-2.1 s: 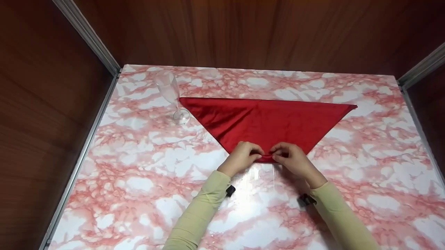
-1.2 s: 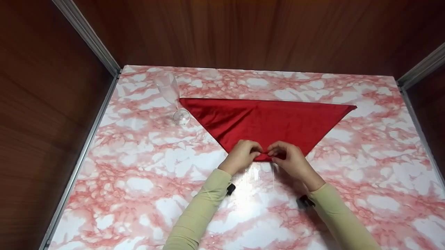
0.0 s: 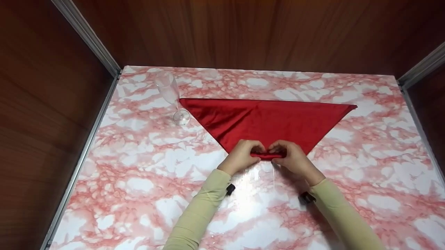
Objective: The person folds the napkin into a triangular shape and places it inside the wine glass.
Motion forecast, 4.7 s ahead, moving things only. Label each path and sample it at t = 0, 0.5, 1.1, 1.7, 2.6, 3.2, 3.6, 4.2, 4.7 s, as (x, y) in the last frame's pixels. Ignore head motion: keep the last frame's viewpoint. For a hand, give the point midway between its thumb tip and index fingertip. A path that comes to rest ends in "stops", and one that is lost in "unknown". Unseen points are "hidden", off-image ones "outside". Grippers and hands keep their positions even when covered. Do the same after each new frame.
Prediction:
left hand: (266, 153) (266, 151) (266, 145) (265, 143) (267, 142) (267, 139) (266, 136) (269, 138) (269, 139)
right hand: (273, 153) (274, 151) (275, 148) (274, 147) (275, 141) (274, 141) (274, 141) (273, 139) (274, 137)

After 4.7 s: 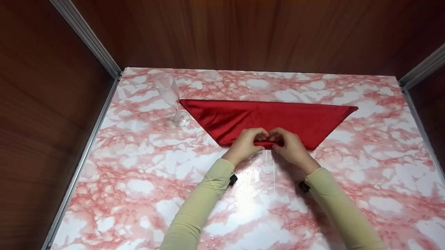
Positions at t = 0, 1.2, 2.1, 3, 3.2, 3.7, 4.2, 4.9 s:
red cloth napkin: (267, 124) (267, 123) (267, 122) (268, 132) stops
left hand: (270, 140) (266, 136) (267, 136) (264, 149) (265, 149) (265, 145) stops
right hand: (274, 138) (274, 139) (273, 139) (274, 148) stops

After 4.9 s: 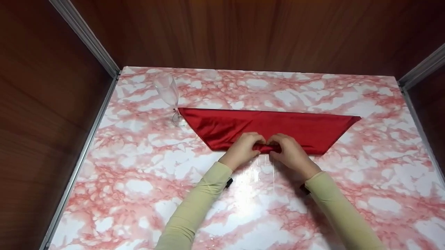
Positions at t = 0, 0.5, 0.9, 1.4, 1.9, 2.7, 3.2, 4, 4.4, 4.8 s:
left hand: (266, 145) (265, 145) (266, 142) (266, 137) (266, 136) (266, 137) (266, 133) (266, 129) (266, 131) (262, 131)
right hand: (273, 147) (273, 145) (272, 145) (273, 143) (273, 142) (273, 138) (275, 137) (272, 137) stops

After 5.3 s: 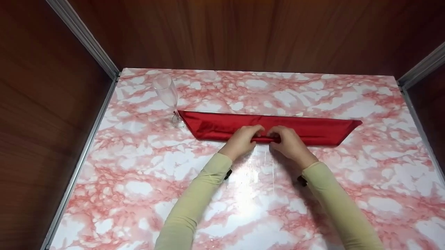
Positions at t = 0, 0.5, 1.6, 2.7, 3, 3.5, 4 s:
red cloth napkin: (267, 129) (266, 128) (264, 126) (264, 135) (263, 140) (258, 144) (258, 145)
left hand: (263, 134) (263, 129) (261, 127) (258, 138) (256, 142) (250, 146) (246, 146)
right hand: (273, 138) (272, 132) (271, 130) (274, 140) (273, 145) (269, 150) (270, 150)

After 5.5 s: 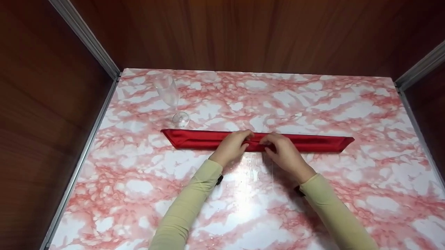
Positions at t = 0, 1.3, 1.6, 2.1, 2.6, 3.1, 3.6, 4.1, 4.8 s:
left hand: (255, 138) (253, 132) (252, 131) (252, 129) (252, 128) (259, 128) (262, 131) (261, 131) (265, 132)
right hand: (266, 144) (266, 136) (266, 135) (268, 134) (266, 135) (267, 135) (268, 135) (269, 135) (274, 140)

